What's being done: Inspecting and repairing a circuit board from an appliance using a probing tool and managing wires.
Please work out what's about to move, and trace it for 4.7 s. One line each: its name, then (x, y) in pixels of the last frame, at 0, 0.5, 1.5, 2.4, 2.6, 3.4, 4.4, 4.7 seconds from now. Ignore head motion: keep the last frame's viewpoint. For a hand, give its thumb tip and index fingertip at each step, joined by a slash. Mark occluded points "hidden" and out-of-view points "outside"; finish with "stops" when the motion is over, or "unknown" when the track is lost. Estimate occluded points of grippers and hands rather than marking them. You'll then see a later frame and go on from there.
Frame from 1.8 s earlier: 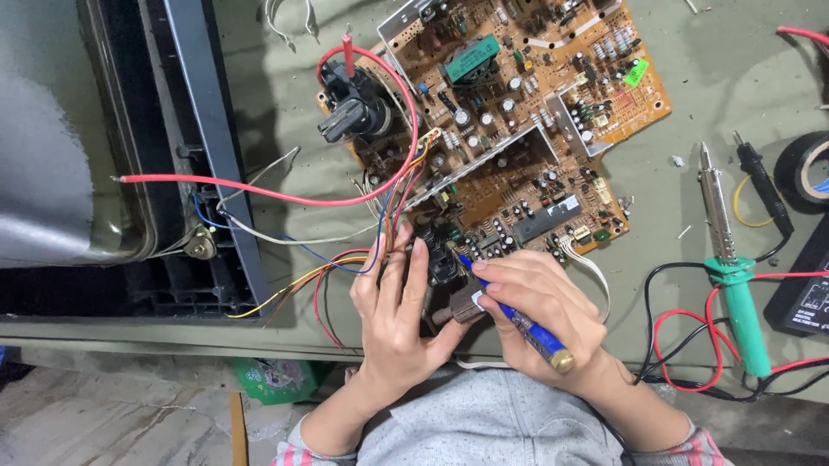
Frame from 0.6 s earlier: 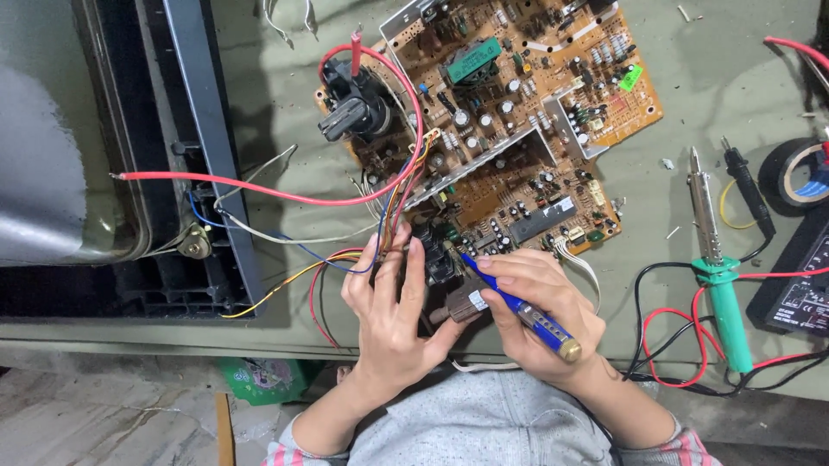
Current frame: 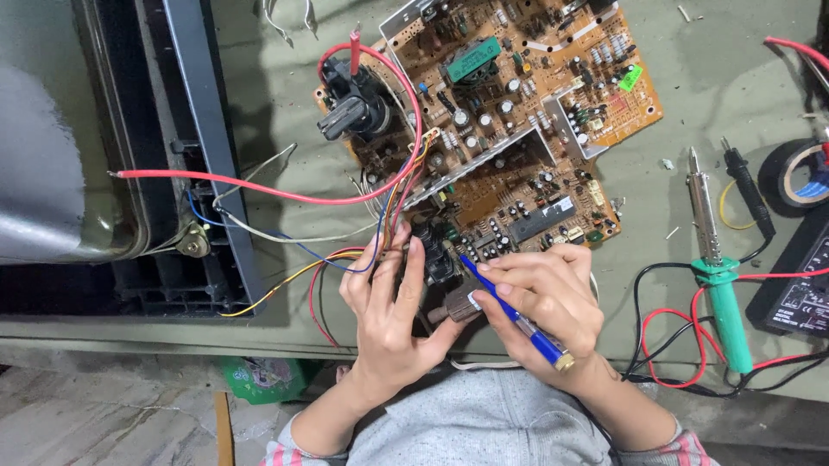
brown circuit board with attached wires: (492, 132) (492, 131) (491, 131) (491, 131) (492, 129) (490, 131) (478, 240) (483, 255)
blue tester screwdriver: (513, 309) (514, 311) (500, 319) (492, 326) (493, 325) (530, 330) (433, 256) (435, 259)
left hand: (466, 308)/(417, 246) (467, 308)/(416, 244) (463, 306)/(417, 245) (467, 310)/(417, 245) (469, 311)/(418, 245) (484, 329)/(417, 246) (458, 399)/(405, 306) (456, 402)/(407, 311)
right hand: (477, 295)/(499, 297) (469, 300)/(502, 294) (457, 307)/(491, 305) (465, 307)/(475, 306) (457, 315)/(479, 312) (510, 337)/(509, 317) (457, 264)/(441, 243) (461, 261)/(435, 238)

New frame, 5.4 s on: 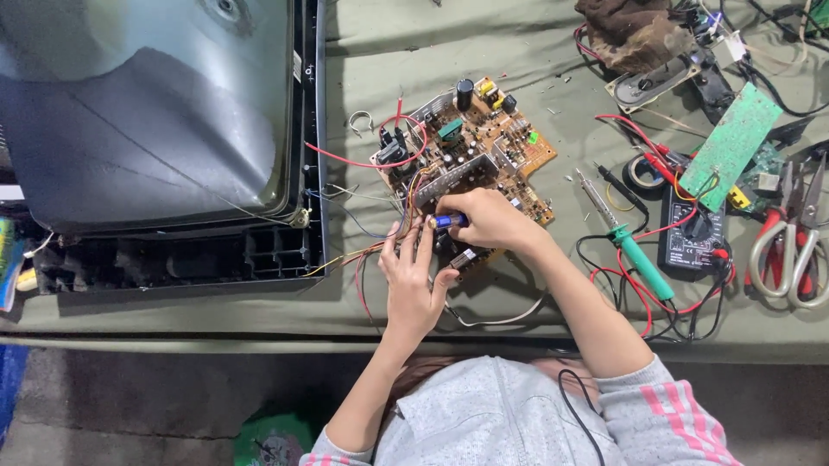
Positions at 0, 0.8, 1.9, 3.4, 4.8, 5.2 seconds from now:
brown circuit board with attached wires: (462, 168) (462, 166) (468, 147) (485, 144) (471, 147) (472, 145)
blue tester screwdriver: (447, 221) (460, 195) (485, 220) (511, 188) (484, 179) (468, 193)
left hand: (461, 276)/(429, 221) (456, 280)/(428, 218) (432, 216)/(438, 199) (428, 204)/(437, 188) (415, 187)/(419, 197) (421, 187)/(426, 197)
right hand: (453, 231)/(443, 216) (449, 211)/(452, 207) (478, 222)/(475, 223) (516, 185)/(505, 188) (486, 187)/(481, 184) (470, 206)/(468, 199)

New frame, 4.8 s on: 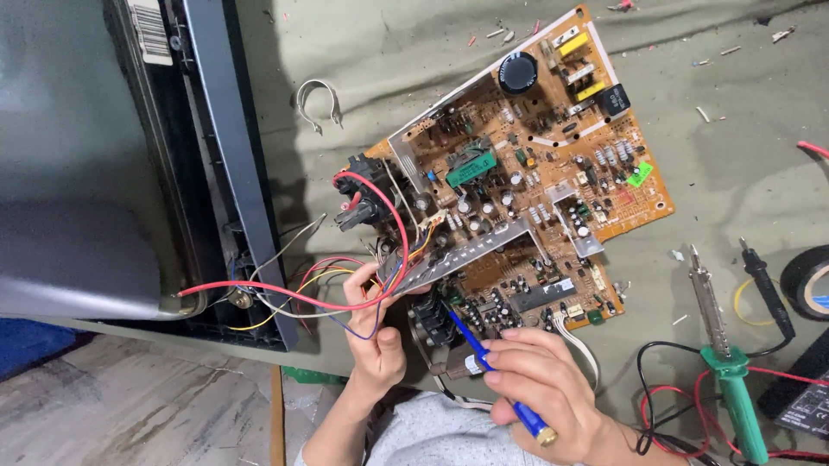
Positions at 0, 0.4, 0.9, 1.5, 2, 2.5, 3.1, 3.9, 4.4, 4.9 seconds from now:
brown circuit board with attached wires: (503, 207) (504, 206) (504, 211) (496, 218) (491, 225) (486, 227) (492, 219) (503, 209) stops
blue tester screwdriver: (496, 369) (469, 361) (509, 357) (483, 345) (459, 363) (460, 349) (459, 313) (450, 327) (457, 320) (443, 317)
left hand: (385, 332)/(405, 291) (393, 339)/(416, 286) (390, 346)/(421, 285) (381, 355)/(402, 297) (373, 363)/(404, 295) (372, 332)/(388, 302) (395, 302)/(386, 293) (383, 302)/(398, 288) (429, 369)/(404, 303) (446, 352)/(405, 307)
right hand: (491, 414)/(489, 374) (465, 407)/(465, 379) (513, 395)/(512, 356) (486, 376)/(487, 340) (459, 394)/(466, 355) (454, 362)/(462, 340) (459, 313)/(479, 299) (470, 370)/(468, 352) (469, 319)/(454, 289) (458, 314)/(425, 295)

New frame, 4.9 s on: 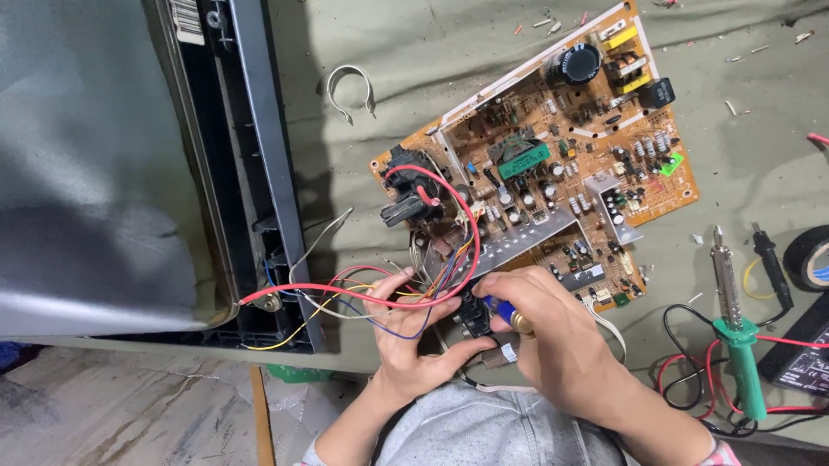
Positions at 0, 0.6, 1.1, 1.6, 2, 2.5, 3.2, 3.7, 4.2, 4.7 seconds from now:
blue tester screwdriver: (504, 311) (525, 314) (541, 315) (543, 294) (509, 314) (543, 319) (543, 310) (525, 306) (560, 293) (559, 291)
right hand: (513, 307)/(490, 290) (533, 315)/(525, 310) (552, 325)/(567, 318) (564, 294)/(562, 289) (521, 327)/(502, 307) (555, 332)/(564, 321) (537, 319)/(566, 303) (504, 312)/(529, 297) (549, 297)/(582, 291) (557, 293)/(579, 290)

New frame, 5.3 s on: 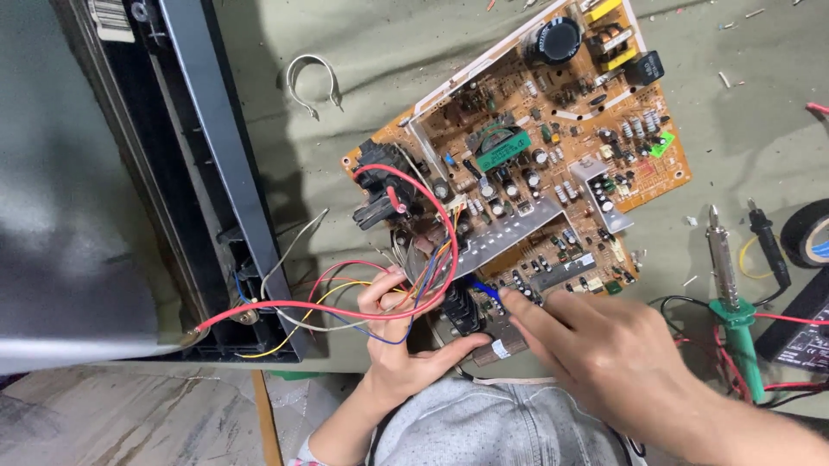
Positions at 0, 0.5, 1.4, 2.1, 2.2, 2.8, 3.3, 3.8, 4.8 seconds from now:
blue tester screwdriver: (496, 296) (500, 281) (525, 289) (496, 280) (509, 288) (524, 286) (510, 287) (485, 280) (500, 298)
left hand: (487, 344)/(430, 293) (486, 329)/(434, 305) (485, 327)/(439, 299) (485, 326)/(435, 300) (486, 326)/(437, 297) (486, 327)/(435, 290) (480, 329)/(421, 291) (479, 327)/(428, 302) (417, 286)/(430, 281)
right hand: (523, 329)/(506, 295) (540, 299)/(512, 278) (503, 288)/(518, 303) (503, 290)/(542, 302) (501, 291)/(536, 299) (499, 288)/(520, 313) (523, 294)/(508, 276) (522, 300)/(506, 272) (527, 300)/(514, 289)

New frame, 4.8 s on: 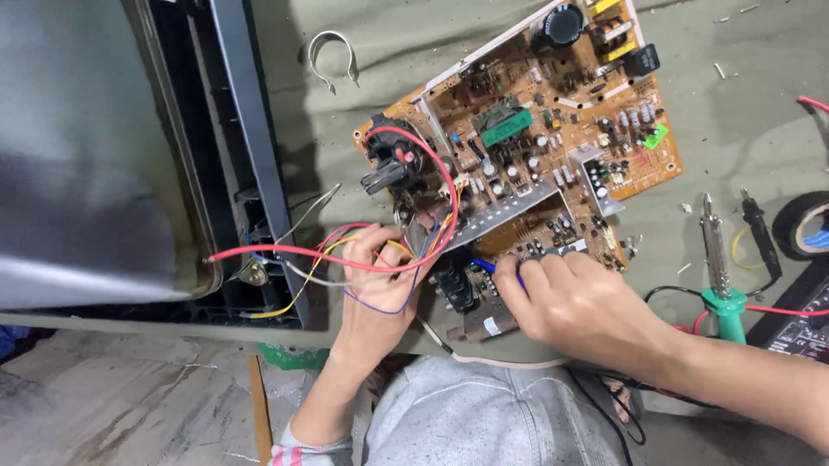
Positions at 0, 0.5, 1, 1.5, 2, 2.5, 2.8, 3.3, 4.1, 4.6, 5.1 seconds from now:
brown circuit board with attached wires: (526, 172) (522, 199) (510, 213) (520, 241) (548, 273) (562, 240) (511, 266) (520, 261) (522, 320) (508, 361) (509, 349)
blue tester screwdriver: (499, 271) (535, 324) (500, 341) (500, 354) (558, 399) (611, 389) (598, 344) (655, 299) (535, 339) (530, 336) (523, 322)
left hand: (421, 257)/(433, 252) (422, 265)/(429, 261) (428, 274)/(435, 267) (443, 301)/(410, 282) (482, 330)/(478, 326) (520, 377)/(509, 380) (510, 355)/(495, 346) (530, 377)/(518, 366) (490, 386)/(489, 385) (498, 425)/(500, 409) (493, 406)/(501, 411)
right hand: (524, 272)/(513, 263) (537, 344)/(558, 328) (441, 370)/(503, 353) (452, 364)/(500, 373) (502, 389)/(554, 411) (602, 392)/(634, 379) (594, 350)/(626, 347) (626, 318)/(670, 316) (533, 385)/(540, 345) (524, 379)/(542, 334) (508, 372)/(518, 326)

